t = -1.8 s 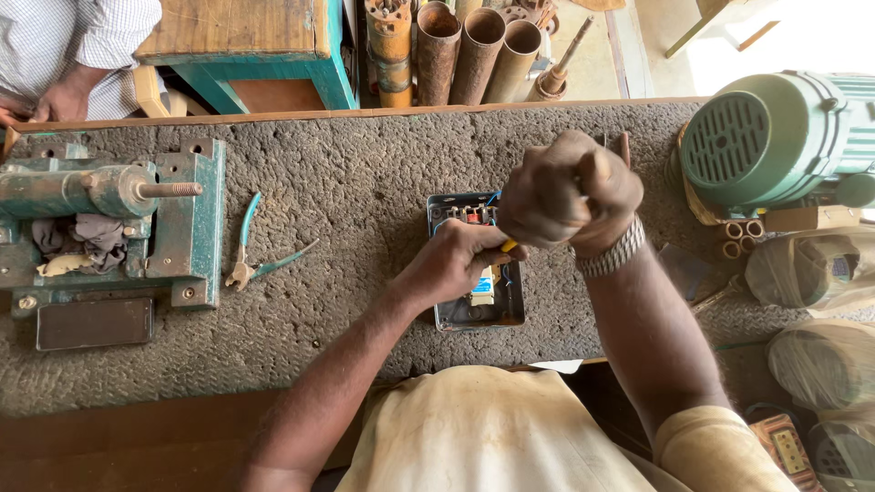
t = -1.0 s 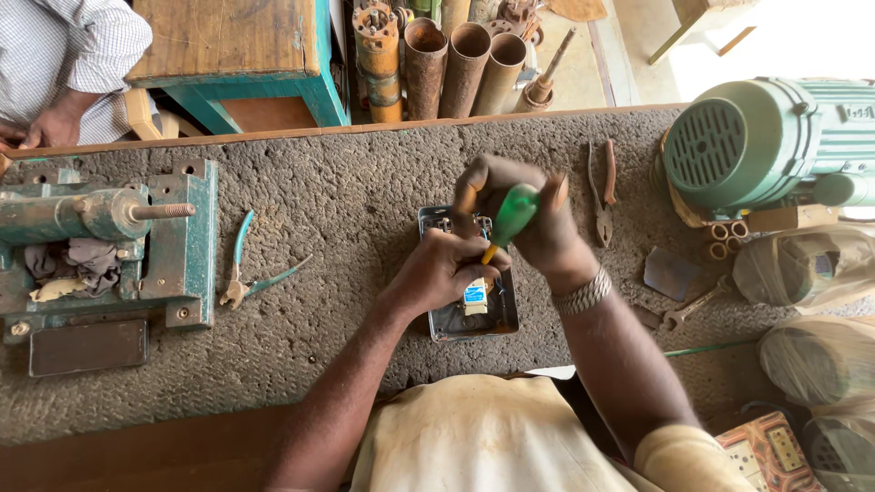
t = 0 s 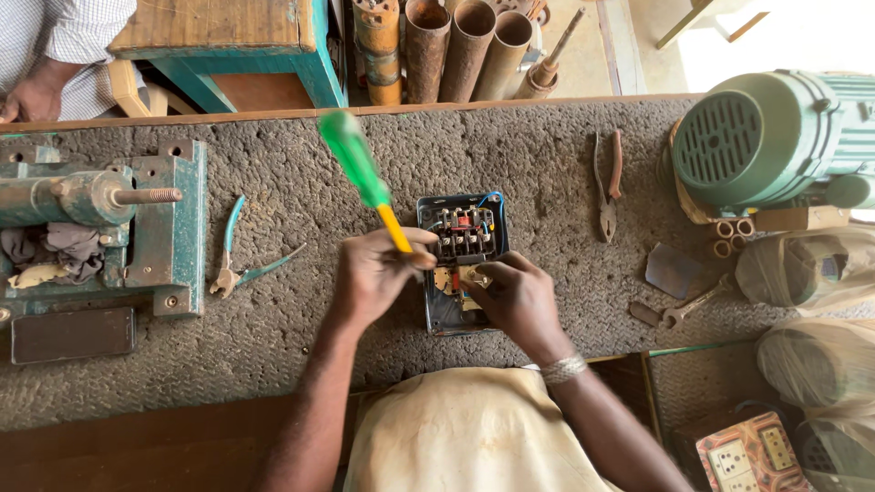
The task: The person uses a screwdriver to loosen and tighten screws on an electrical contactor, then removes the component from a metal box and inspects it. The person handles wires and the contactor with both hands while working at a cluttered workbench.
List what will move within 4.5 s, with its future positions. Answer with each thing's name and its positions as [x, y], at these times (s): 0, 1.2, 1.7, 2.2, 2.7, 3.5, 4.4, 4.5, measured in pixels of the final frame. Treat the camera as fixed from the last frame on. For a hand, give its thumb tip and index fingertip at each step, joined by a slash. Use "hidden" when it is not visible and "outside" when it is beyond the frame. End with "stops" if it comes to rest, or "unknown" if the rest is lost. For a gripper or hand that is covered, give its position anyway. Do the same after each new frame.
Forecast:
green and yellow screwdriver: [384, 213] [361, 280] [361, 280] [361, 280] [366, 276] [446, 347] [693, 323] [689, 309]
cream relay with blue label: [472, 287] [511, 255] [576, 223] [580, 233] stops
left hand: [427, 253]/[429, 240] [430, 294]/[405, 256] [432, 285]/[392, 235] [427, 293]/[406, 254] [372, 272]/[355, 267] [443, 357]/[429, 346] [444, 254]/[445, 224] [444, 259]/[448, 226]
right hand: [473, 283]/[482, 271] [499, 264]/[526, 235] [561, 234]/[591, 197] [595, 242]/[633, 212] [604, 238]/[624, 216] [482, 384]/[478, 362] [786, 383]/[748, 364] [839, 358]/[776, 345]

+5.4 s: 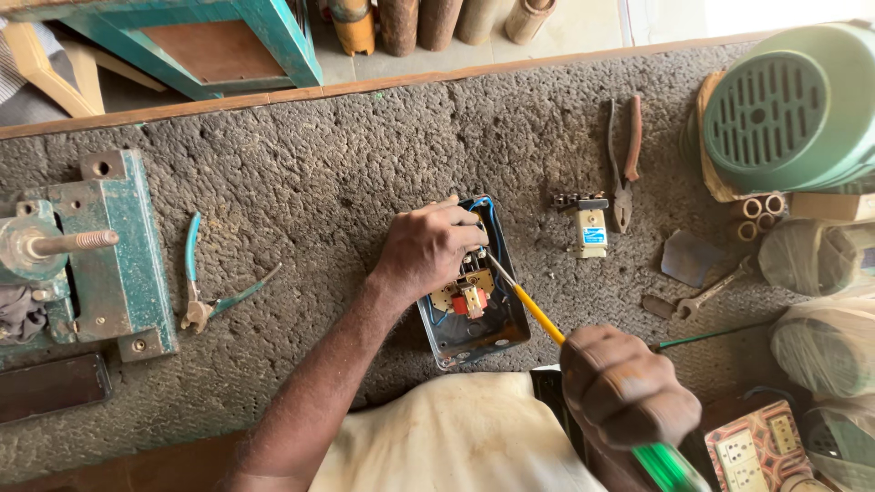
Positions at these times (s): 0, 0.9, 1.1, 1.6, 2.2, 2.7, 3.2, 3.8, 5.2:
green and yellow screwdriver: [556, 335] [559, 347] [561, 344] [589, 401] [597, 441] [593, 435] [602, 485] [603, 437] [599, 449]
left hand: [469, 230]/[479, 241] [475, 239]/[478, 241] [476, 239]/[479, 240] [479, 238]/[482, 243] [465, 229]/[482, 231] [476, 226]/[478, 224] [482, 231]/[473, 231] [472, 229]/[473, 225] [432, 252]/[426, 235]
right hand: [674, 474]/[616, 437] outside/[604, 424] outside/[605, 423] outside/[656, 483] outside/[632, 488] outside/[626, 465] outside/[625, 479] outside/[652, 452] [797, 452]/[736, 419]

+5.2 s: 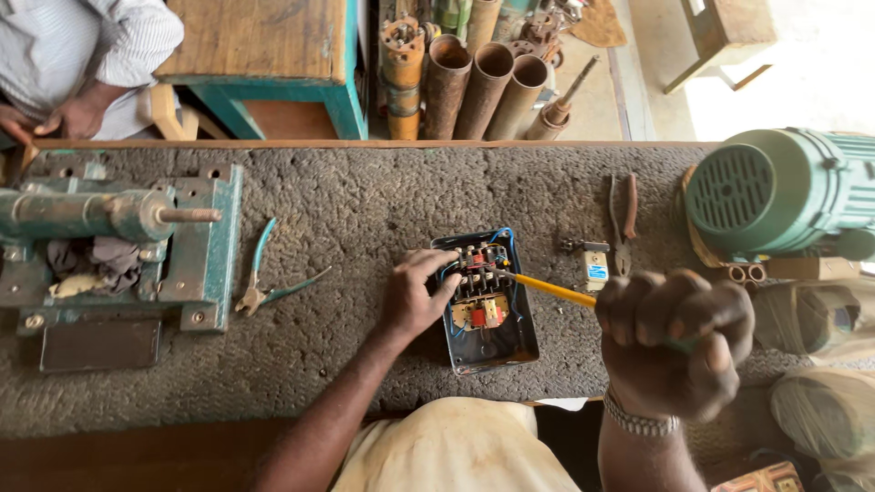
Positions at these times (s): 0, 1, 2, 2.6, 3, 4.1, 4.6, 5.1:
green and yellow screwdriver: [585, 299] [506, 265] [507, 280] [508, 281] [542, 326] [521, 321] [502, 310] [489, 309]
left hand: [453, 273]/[449, 257] [456, 275]/[454, 266] [456, 274]/[455, 265] [456, 274]/[455, 265] [462, 333]/[449, 324] [475, 336]/[465, 326] stops
right hand: [726, 344]/[687, 335] [603, 270]/[592, 248] [599, 316]/[602, 284] [603, 315]/[604, 286] [664, 369]/[648, 326] [602, 327]/[593, 298] [564, 289]/[556, 277] [552, 297]/[543, 289]

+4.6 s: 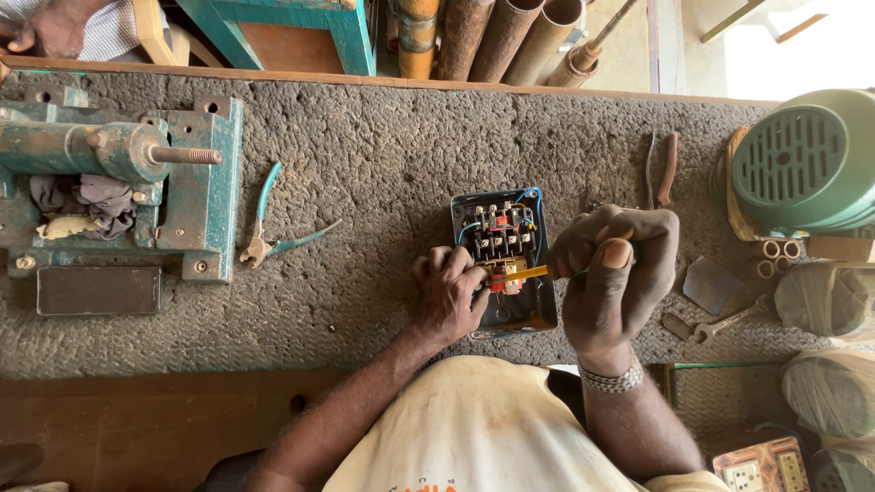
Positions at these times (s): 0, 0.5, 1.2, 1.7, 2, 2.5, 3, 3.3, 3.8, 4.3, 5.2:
green and yellow screwdriver: [543, 271] [527, 269] [552, 254] [548, 260] [631, 272] [690, 288] [601, 255] [578, 247] [551, 226] [530, 210] [487, 163]
left hand: [488, 296]/[479, 280] [487, 296]/[479, 282] [486, 294]/[477, 281] [483, 288]/[474, 282] [481, 283]/[470, 270] [473, 243]/[475, 214] [474, 255]/[475, 221] [475, 256]/[480, 221] stops
right hand: [622, 252]/[606, 239] [606, 260]/[589, 251] [578, 228]/[628, 190] [564, 257]/[604, 208] [754, 271]/[792, 239] [833, 319]/outside [808, 288]/[714, 247] [729, 254]/[657, 227] [686, 242]/[648, 201] [636, 232]/[619, 196] [566, 166]/[556, 192]

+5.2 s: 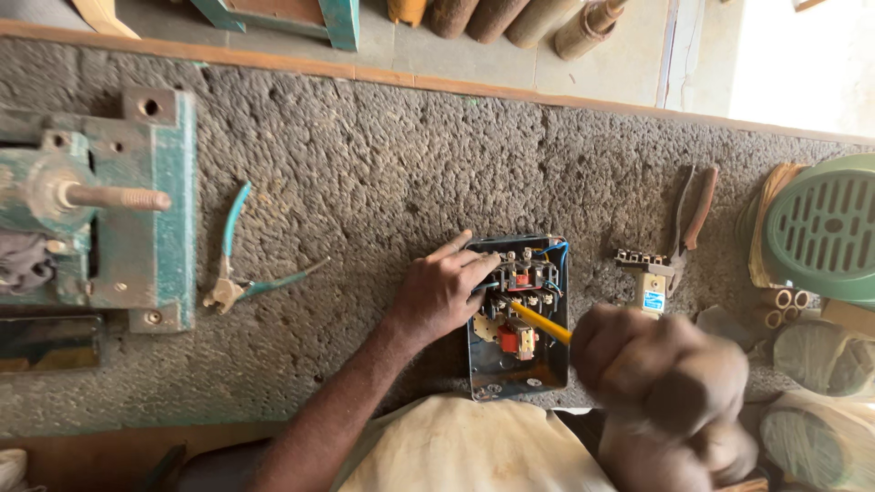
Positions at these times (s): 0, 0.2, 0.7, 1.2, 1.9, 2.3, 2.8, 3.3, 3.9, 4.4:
green and yellow screwdriver: [565, 336] [577, 320] [629, 338] [620, 350] [621, 352] [613, 343] [600, 342] [604, 322] [580, 336] [590, 333]
right hand: [716, 450]/[667, 427] [723, 390]/[694, 368] [733, 445]/[773, 418] [719, 423]/[714, 409] [681, 432]/[714, 415] [761, 443]/[749, 414] [721, 443]/[721, 417] [771, 421]/[717, 396] [741, 449]/[673, 417] [790, 451]/[701, 415]

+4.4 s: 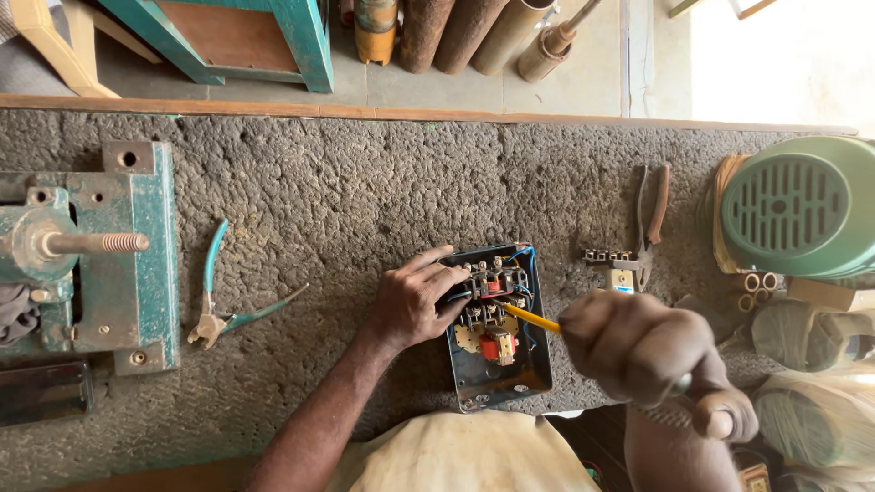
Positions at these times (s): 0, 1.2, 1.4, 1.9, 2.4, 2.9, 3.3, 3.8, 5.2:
green and yellow screwdriver: [554, 325] [597, 342] [594, 344] [567, 340] [544, 331] [557, 332] [611, 332] [615, 336] [587, 312]
right hand: [736, 416]/[662, 394] [798, 407]/[705, 383] [787, 413]/[702, 384] [678, 436]/[660, 379] [677, 435]/[631, 420] [628, 407]/[632, 378] [744, 368]/[656, 330] [746, 370]/[659, 341] [741, 388]/[703, 372]

